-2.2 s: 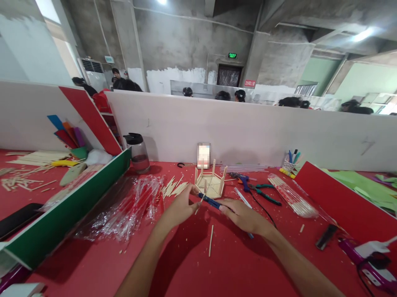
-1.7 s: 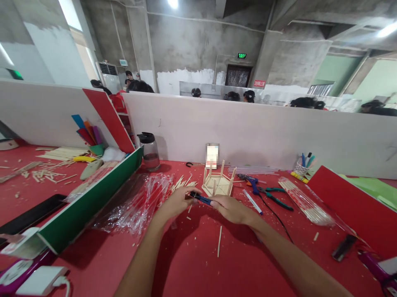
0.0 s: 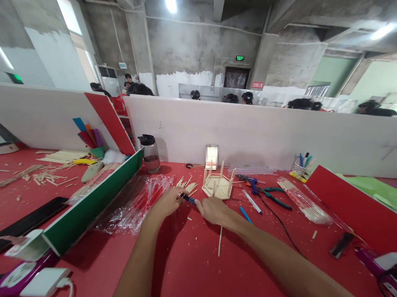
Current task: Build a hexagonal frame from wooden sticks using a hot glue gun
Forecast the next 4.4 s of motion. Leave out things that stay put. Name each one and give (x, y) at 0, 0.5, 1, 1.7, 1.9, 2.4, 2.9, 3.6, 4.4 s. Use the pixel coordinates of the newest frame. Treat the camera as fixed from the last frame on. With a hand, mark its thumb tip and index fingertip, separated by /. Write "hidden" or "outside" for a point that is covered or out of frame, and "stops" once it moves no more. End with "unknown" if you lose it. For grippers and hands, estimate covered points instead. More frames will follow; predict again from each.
blue-handled cutting pliers: (192, 200) (224, 206) (268, 193) (271, 197) stops
short wooden stick: hidden hidden (206, 203) (217, 201) (216, 198) (215, 199) (215, 200) (221, 201) (215, 206)
left hand: (182, 203)/(190, 198) (178, 192)/(184, 187) (207, 203)/(208, 208) (218, 203)/(219, 206) (215, 203)/(217, 202) (202, 206)/(210, 200) (201, 210)/(211, 199) (193, 199)/(198, 196) (184, 196)/(184, 196)
right hand: (194, 203)/(201, 210) (225, 211)/(233, 210) (266, 197)/(275, 195) (223, 221)/(217, 198) (221, 220)/(216, 198) (222, 210)/(218, 194) (220, 209)/(215, 193) (225, 210)/(219, 200) (215, 214)/(216, 207)

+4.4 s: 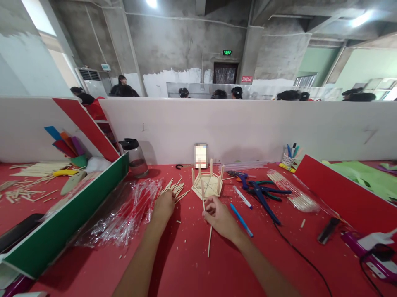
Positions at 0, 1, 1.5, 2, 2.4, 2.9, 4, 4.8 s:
blue-handled cutting pliers: (259, 191) (259, 191) (259, 191) (259, 191) (259, 191) (259, 191) (226, 207) (221, 205)
short wooden stick: (203, 205) (206, 210) (207, 213) (208, 213) (211, 208) (211, 209) (207, 208) (206, 209)
left hand: (174, 198)/(174, 198) (210, 216)/(204, 212) (214, 212)/(207, 211) (216, 215)/(208, 213) (217, 212)/(214, 213) (218, 212)/(212, 217) (213, 213)/(209, 217) (213, 213)/(208, 218)
right hand: (204, 214)/(205, 207) (204, 212)/(206, 209) (207, 206)/(209, 209) (208, 205)/(210, 208) (210, 204)/(210, 209) (227, 199)/(226, 194) (231, 209)/(224, 205) (226, 209)/(221, 209)

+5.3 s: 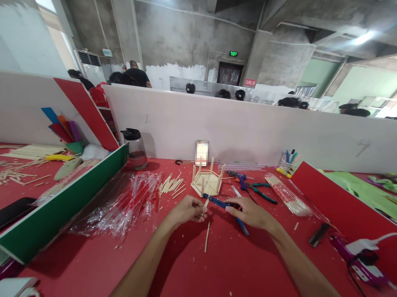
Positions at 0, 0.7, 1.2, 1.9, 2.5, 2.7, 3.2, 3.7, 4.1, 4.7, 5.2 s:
blue-handled cutting pliers: (221, 204) (221, 203) (220, 203) (221, 204) (221, 204) (219, 204) (213, 204) (207, 206) (207, 207) (222, 203) (263, 188)
short wooden stick: (205, 206) (205, 206) (205, 206) (205, 207) (205, 207) (202, 208) (182, 203) hidden hidden hidden hidden
short wooden stick: (207, 202) (207, 202) (207, 202) (207, 202) (207, 203) (205, 204) (197, 206) (191, 211) (191, 213) (188, 205) (195, 206)
left hand: (212, 211)/(206, 215) (212, 211)/(207, 215) (212, 210)/(206, 215) (212, 211)/(206, 215) (212, 210)/(206, 215) (208, 214)/(201, 217) (181, 198)/(180, 200) (198, 208)/(204, 200) (201, 210)/(203, 202) (192, 206)/(197, 197) (195, 208)/(202, 203)
right hand: (225, 208)/(220, 206) (226, 208)/(219, 205) (225, 207)/(219, 205) (225, 207)/(219, 205) (223, 208)/(221, 207) (223, 208)/(225, 212) (217, 208)/(222, 214) (211, 209)/(217, 214) (212, 210)/(217, 213) (224, 206)/(231, 207) (265, 193)/(274, 188)

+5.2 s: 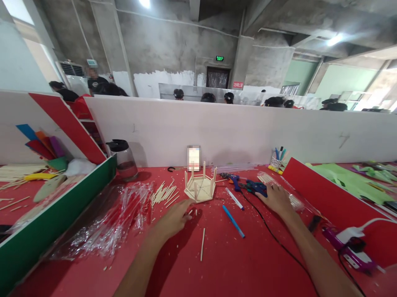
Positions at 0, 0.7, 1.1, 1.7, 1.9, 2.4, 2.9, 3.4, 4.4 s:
short wooden stick: (189, 213) (198, 206) (198, 203) stops
left hand: (189, 216)/(197, 209) (200, 205)/(197, 207) (197, 204)/(198, 204) (185, 213)/(194, 202) (185, 213)/(195, 202) (187, 213)/(194, 201) (185, 213)/(193, 200) stops
right hand: (258, 192)/(267, 186) (204, 219)/(197, 199) (203, 219)/(197, 198) (205, 212)/(201, 194) (205, 212)/(201, 194) (204, 212)/(201, 193) (202, 213)/(201, 193) stops

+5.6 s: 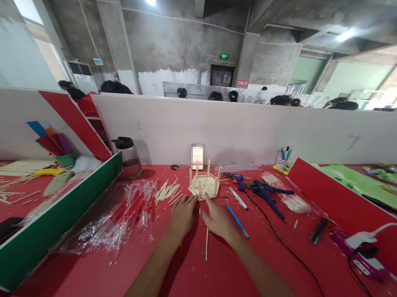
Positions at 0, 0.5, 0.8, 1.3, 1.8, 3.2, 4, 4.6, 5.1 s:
short wooden stick: (202, 199) (202, 199) (201, 202) (207, 208) (208, 208) (207, 212) (208, 212) (212, 207) (213, 213)
left hand: (189, 211)/(197, 197) (188, 211)/(196, 197) (196, 206)/(202, 202) (190, 204)/(192, 206) (172, 203)/(173, 203) (211, 215)/(205, 214) (212, 218)/(206, 217) (209, 211)/(208, 214) (211, 216)/(209, 222)
right hand: (204, 212)/(204, 192) (204, 213)/(205, 193) (205, 223)/(202, 199) (207, 203)/(204, 202) (204, 208)/(206, 207) (207, 207)/(207, 210) (207, 207)/(206, 212) (217, 200)/(215, 203) (216, 204)/(215, 206)

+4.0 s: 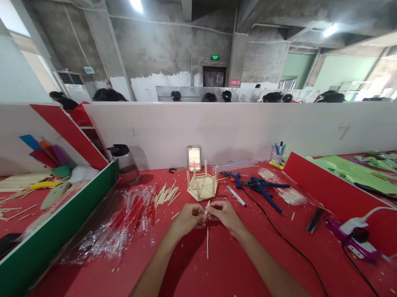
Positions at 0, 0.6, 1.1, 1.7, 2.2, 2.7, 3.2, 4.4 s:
blue-handled cutting pliers: (261, 186) (261, 186) (261, 186) (261, 186) (261, 186) (261, 186) (259, 185) (217, 204)
left hand: (211, 217)/(205, 217) (207, 210)/(207, 213) (209, 214)/(208, 220) (208, 208)/(208, 210) (213, 213)/(207, 214) (212, 212)/(206, 215) (212, 211)/(205, 215) (210, 209)/(205, 214)
right hand: (205, 207)/(205, 212) (214, 199)/(213, 201) (213, 203)/(214, 205) (212, 200)/(212, 204) (208, 202)/(208, 208) (213, 199)/(212, 198) (258, 191)/(263, 180) (219, 205)/(215, 204)

